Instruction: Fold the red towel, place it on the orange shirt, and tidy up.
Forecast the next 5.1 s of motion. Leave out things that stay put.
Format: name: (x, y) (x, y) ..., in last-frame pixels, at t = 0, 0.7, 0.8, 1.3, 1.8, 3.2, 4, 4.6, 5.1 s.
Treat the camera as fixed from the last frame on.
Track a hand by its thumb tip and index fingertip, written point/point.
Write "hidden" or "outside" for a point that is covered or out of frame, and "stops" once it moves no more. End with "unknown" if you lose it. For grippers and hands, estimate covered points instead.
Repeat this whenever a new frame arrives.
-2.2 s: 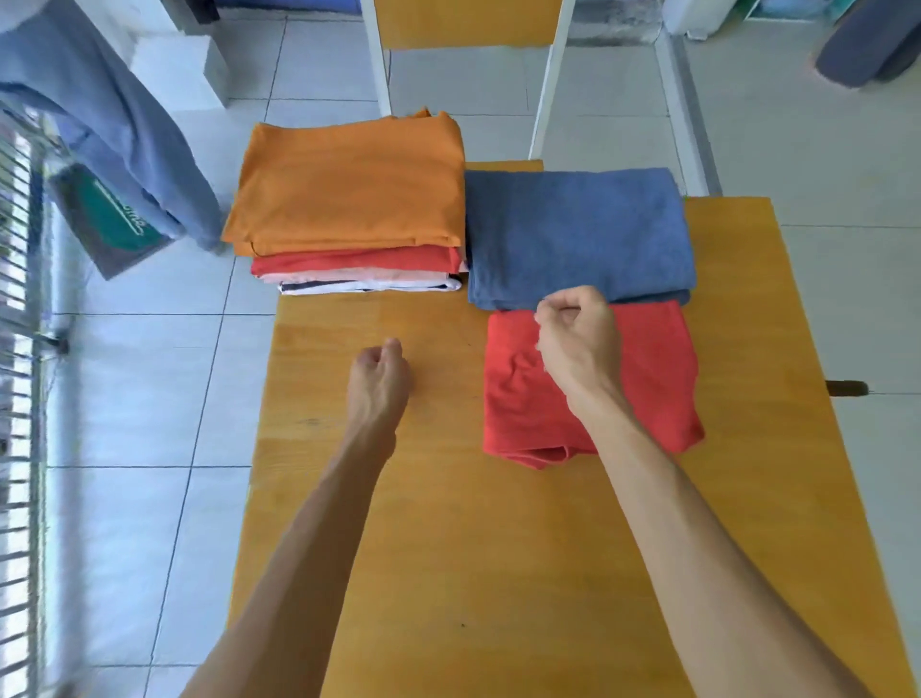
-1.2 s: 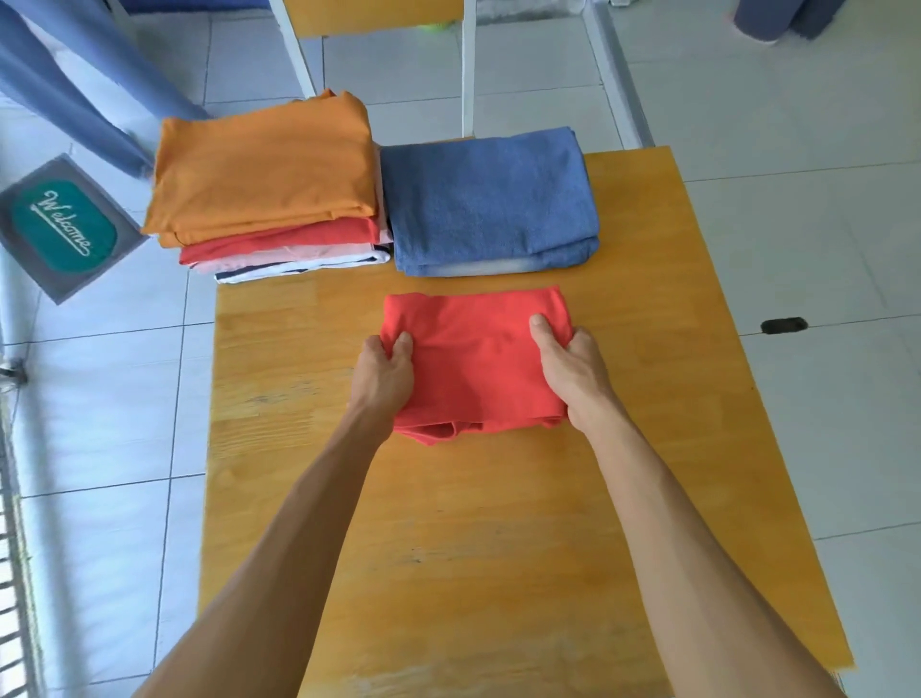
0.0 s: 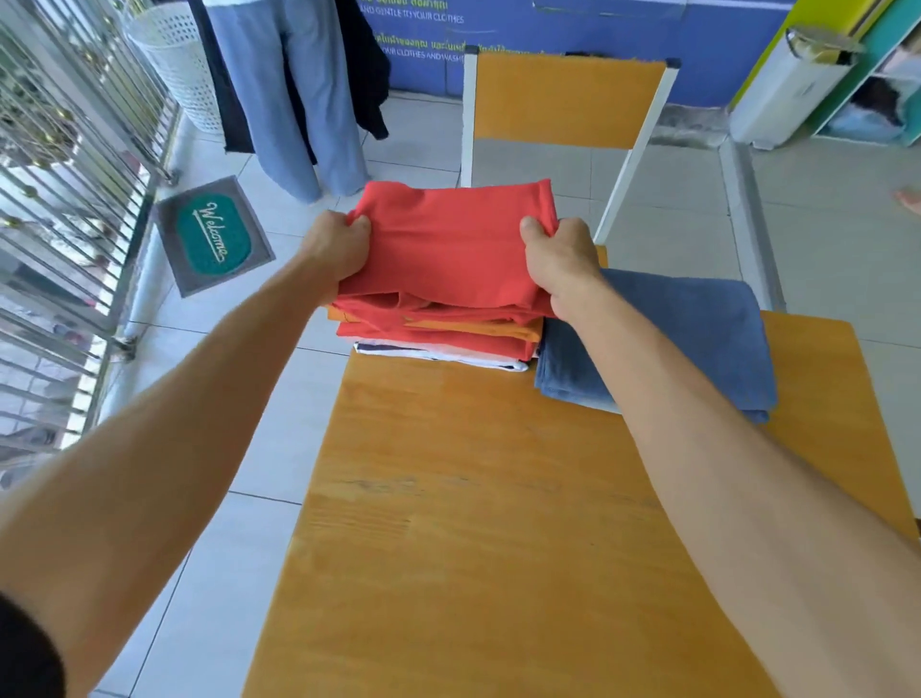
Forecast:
left hand: (363, 217)/(361, 235) (382, 322)/(377, 285) (380, 310)/(378, 282) (387, 306)/(389, 269) (382, 316)/(373, 293) (444, 239)/(441, 209) (467, 217)/(458, 189) (486, 227)/(467, 198) (476, 224)/(468, 199)
right hand: (531, 214)/(529, 240) (475, 285)/(504, 247) (467, 292)/(501, 246) (477, 283)/(497, 251) (475, 282)/(492, 252) (460, 229)/(477, 202) (541, 181)/(550, 222) (536, 217)/(538, 258) (523, 260)/(524, 267)

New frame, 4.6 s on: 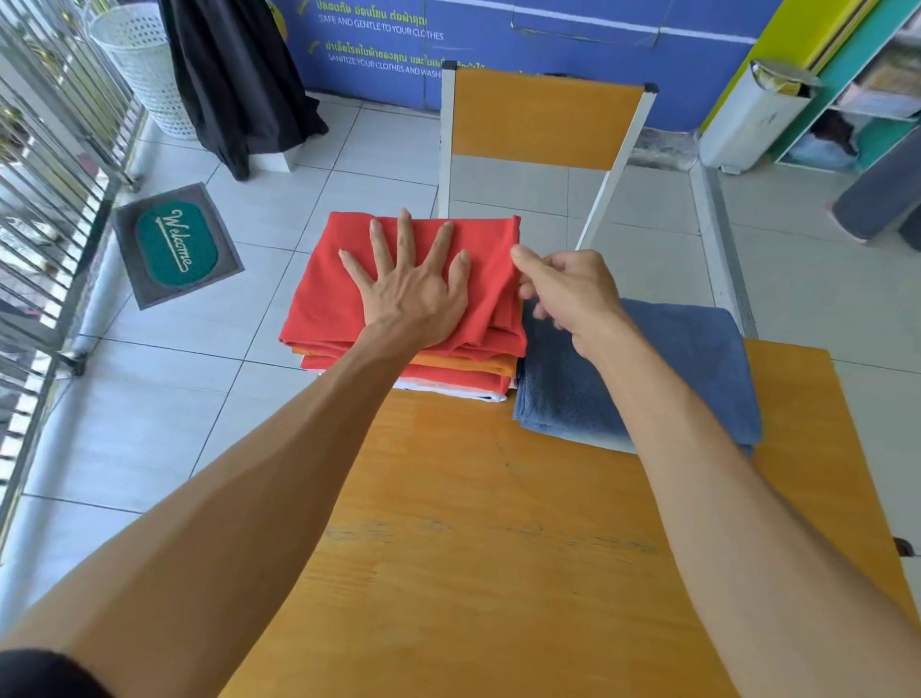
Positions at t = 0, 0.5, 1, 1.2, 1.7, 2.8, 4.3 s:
left hand: (465, 251)/(445, 219) (454, 247)/(446, 220) (459, 252)/(448, 222) (459, 252)/(446, 220) (447, 252)/(434, 219) (384, 246)/(367, 215) (332, 361)/(341, 328)
right hand: (518, 242)/(520, 285) (504, 288)/(505, 295) (507, 320)/(519, 328) (500, 275)/(513, 297) (525, 261)/(530, 237) (454, 260)/(487, 235) (388, 268)/(402, 237)

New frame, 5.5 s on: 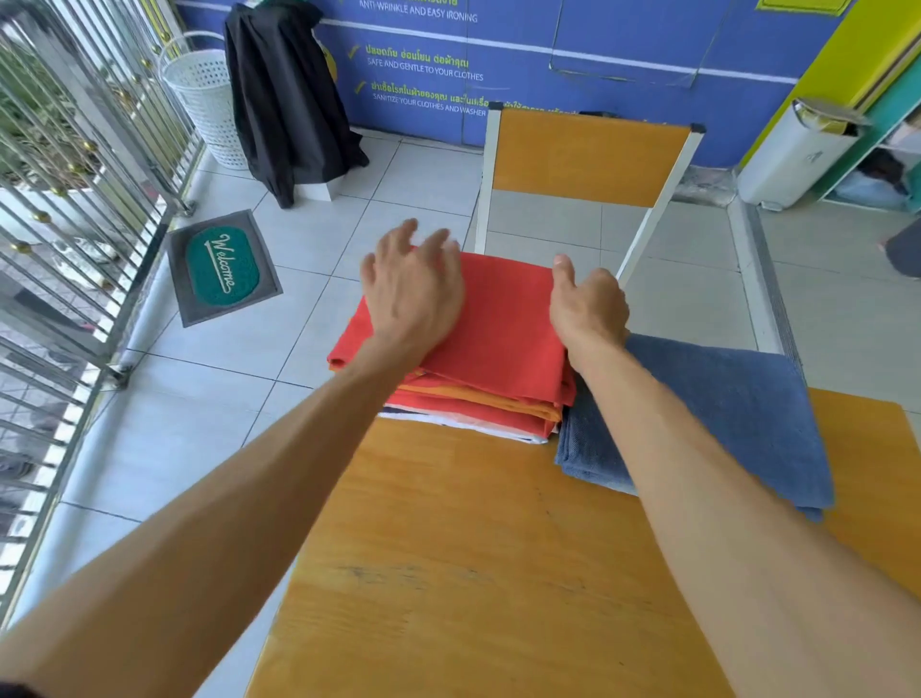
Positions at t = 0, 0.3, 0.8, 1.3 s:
left hand: (448, 244)/(448, 246) (511, 294)/(473, 256) (482, 280)/(468, 248) (459, 287)/(461, 256)
right hand: (568, 254)/(570, 292) (570, 264)/(562, 293) (516, 264)/(520, 238) (478, 296)/(498, 262)

